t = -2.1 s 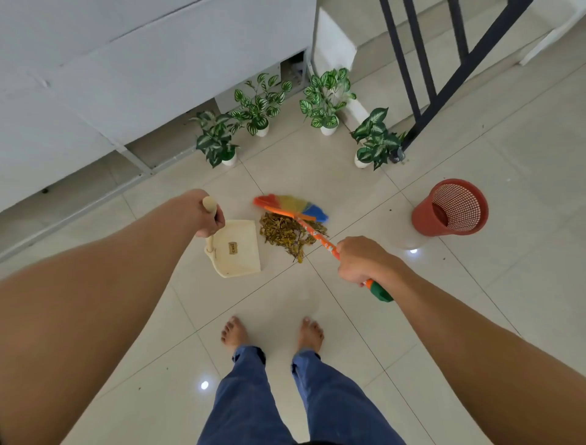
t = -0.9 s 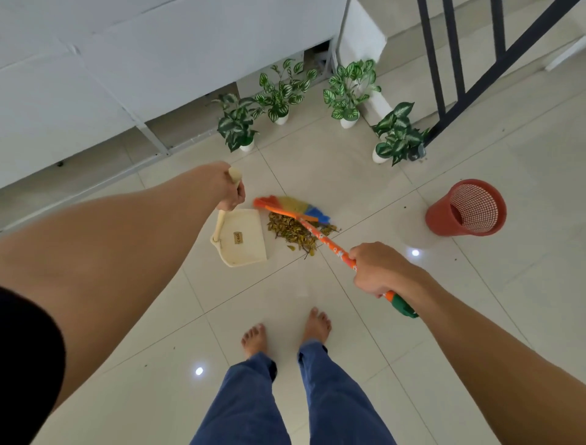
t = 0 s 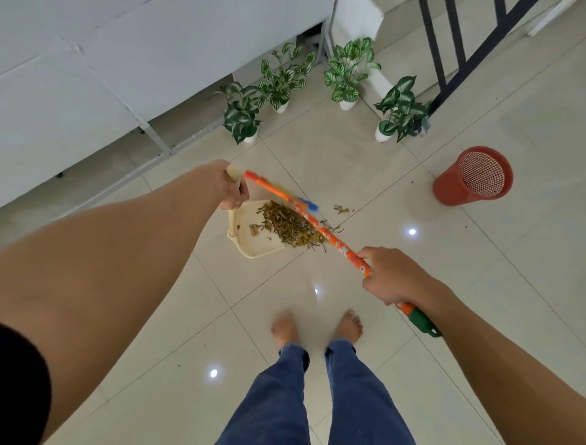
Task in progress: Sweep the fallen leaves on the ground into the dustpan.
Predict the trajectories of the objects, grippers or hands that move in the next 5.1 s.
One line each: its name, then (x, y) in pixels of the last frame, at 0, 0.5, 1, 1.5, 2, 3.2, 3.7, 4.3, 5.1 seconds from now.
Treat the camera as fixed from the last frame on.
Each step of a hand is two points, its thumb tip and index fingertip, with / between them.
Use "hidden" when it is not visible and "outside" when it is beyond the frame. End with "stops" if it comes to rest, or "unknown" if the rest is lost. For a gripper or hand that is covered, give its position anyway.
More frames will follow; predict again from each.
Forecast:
orange broom with multicolored bristles: (325, 233) (308, 237) (312, 241) (339, 235) (374, 255) (345, 253) (329, 252) (319, 255) (216, 223)
cream long-handled dustpan: (255, 228) (258, 232) (262, 237) (257, 242) hidden hidden hidden hidden (201, 289)
pile of dry leaves: (288, 225) (282, 230) (287, 241) (287, 241) (298, 248) (291, 243) (279, 241) (267, 243) (207, 276)
right hand: (375, 280)/(361, 266) (350, 283)/(338, 270) (346, 282)/(333, 263) (380, 281)/(366, 255) (410, 288)/(403, 285) (376, 283)/(364, 273) (357, 287)/(346, 274) (352, 294)/(340, 278) (244, 232)/(243, 234)

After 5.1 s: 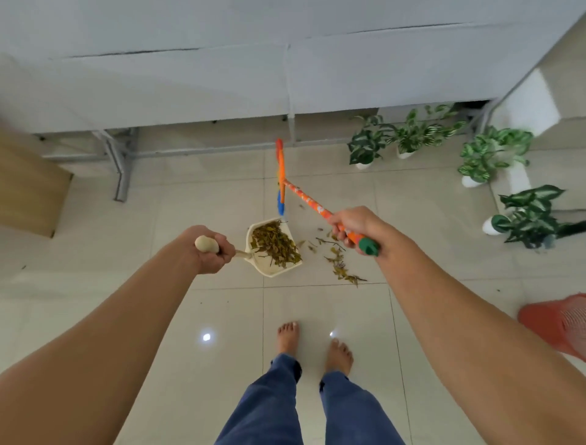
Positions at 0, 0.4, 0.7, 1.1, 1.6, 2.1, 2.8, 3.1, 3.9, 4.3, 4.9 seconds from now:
orange broom with multicolored bristles: (316, 206) (348, 224) (345, 234) (359, 256) (266, 242) (300, 275) (334, 271) (332, 296) (320, 330) (384, 312) (421, 309)
cream long-handled dustpan: (270, 249) (263, 262) (261, 266) (260, 270) (241, 309) (236, 304) (230, 298) (232, 288) hidden hidden (312, 307)
pile of dry leaves: (275, 244) (264, 256) (262, 259) (260, 262) (243, 297) (242, 291) (242, 283) (242, 277) hidden hidden (309, 293)
left hand: (241, 243)/(239, 243) (207, 255)/(206, 251) unknown
right hand: (331, 225)/(328, 226) (360, 233)/(354, 231) (367, 256)/(358, 254) (383, 283)/(375, 281) (274, 255)/(271, 256) (320, 310)/(316, 306) (344, 282)/(336, 276) (356, 332)/(349, 326) (356, 353)/(350, 345) (407, 337)/(401, 336) (435, 329)/(426, 325)

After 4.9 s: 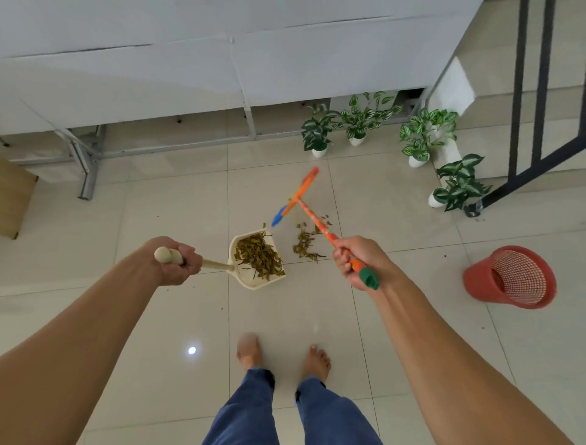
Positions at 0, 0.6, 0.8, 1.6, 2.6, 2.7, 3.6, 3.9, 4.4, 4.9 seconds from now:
orange broom with multicolored bristles: (320, 226) (325, 228) (350, 219) (331, 239) (316, 255) (319, 253) (285, 241) (270, 261) (273, 269) (282, 271)
cream long-handled dustpan: (254, 261) (247, 270) (257, 257) (250, 247) (247, 259) (247, 260) (231, 262) hidden hidden hidden
pile of dry leaves: (258, 256) (251, 266) (261, 253) (255, 243) (250, 255) (251, 256) (236, 257) hidden hidden hidden
left hand: (220, 278)/(211, 282) (194, 266)/(194, 265) (208, 245)/(209, 242) (231, 216)/(230, 212) (181, 214)/(192, 213) (203, 243)/(216, 242) (206, 217)/(213, 217) unknown
right hand: (331, 241)/(326, 240) (335, 237)/(329, 232) (366, 239)/(363, 237) (362, 281)/(353, 273) (353, 283)/(349, 283) (352, 283)/(348, 283) (305, 269)/(304, 268) (302, 289)/(299, 279) (301, 292)/(295, 277) (318, 294)/(308, 283)

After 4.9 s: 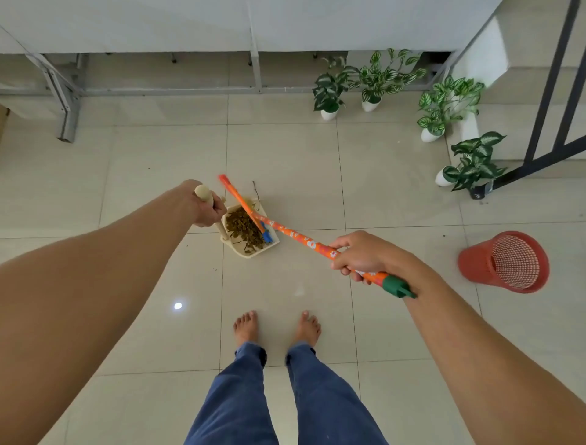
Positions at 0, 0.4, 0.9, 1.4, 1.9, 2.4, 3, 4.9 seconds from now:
orange broom with multicolored bristles: (298, 238) (271, 182) (255, 206) (325, 199) (314, 229) (288, 235) (257, 247) (229, 255)
cream long-handled dustpan: hidden hidden hidden (226, 260) (225, 256) hidden hidden (188, 271)
pile of dry leaves: hidden hidden hidden (228, 257) (227, 253) hidden hidden (190, 268)
right hand: (336, 266)/(325, 253) (299, 206)/(294, 202) (272, 219)/(268, 219) (354, 219)/(349, 216) (338, 256)/(335, 251) (315, 270)/(311, 261) (286, 277)/(282, 268) (266, 284)/(263, 274)

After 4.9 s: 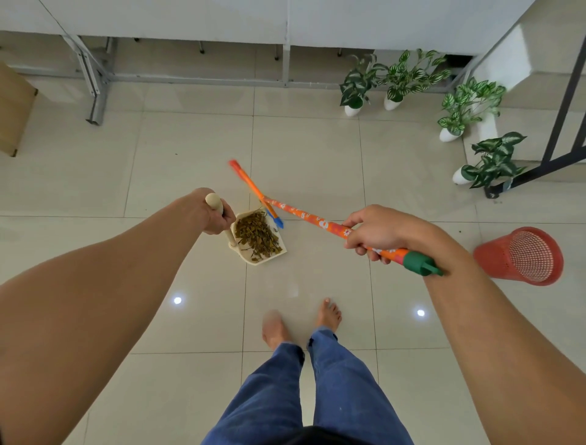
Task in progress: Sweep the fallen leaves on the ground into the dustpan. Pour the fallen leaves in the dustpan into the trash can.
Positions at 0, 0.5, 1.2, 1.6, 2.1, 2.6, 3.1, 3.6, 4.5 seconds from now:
orange broom with multicolored bristles: (309, 217) (332, 216) (311, 227) (304, 236) (307, 223) (334, 212) (452, 205) outside outside
cream long-handled dustpan: (255, 237) (260, 240) hidden hidden hidden hidden (357, 192) (534, 248) outside
pile of dry leaves: (257, 235) (262, 238) hidden hidden hidden hidden (360, 190) (540, 248) outside
left hand: (240, 198)/(224, 207) (223, 222)/(221, 217) unknown
right hand: (347, 244)/(339, 236) (352, 244)/(350, 241) (348, 256)/(339, 247) (334, 265)/(327, 257) (336, 251)/(332, 247) (352, 241)/(349, 238) (468, 246)/(462, 245) outside outside

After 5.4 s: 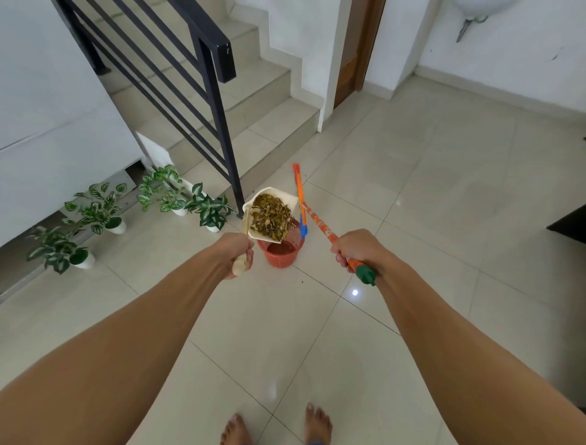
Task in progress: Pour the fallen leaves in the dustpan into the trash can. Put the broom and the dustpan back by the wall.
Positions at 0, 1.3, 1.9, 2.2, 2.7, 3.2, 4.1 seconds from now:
orange broom with multicolored bristles: (322, 226) (349, 226) (281, 225) (192, 272) (24, 386) outside outside
cream long-handled dustpan: (267, 216) (290, 213) (223, 232) (137, 283) outside outside outside
pile of dry leaves: (271, 217) (280, 247) (280, 247) (280, 247) (280, 247) (280, 247) hidden
left hand: (249, 249)/(253, 247) (279, 258)/(280, 258) (199, 272)/(201, 271) (112, 329)/(115, 328) outside outside outside
right hand: (336, 252)/(335, 251) (360, 243)/(358, 240) (294, 244)/(286, 242) (211, 288)/(206, 287) (50, 395)/(33, 395) outside outside

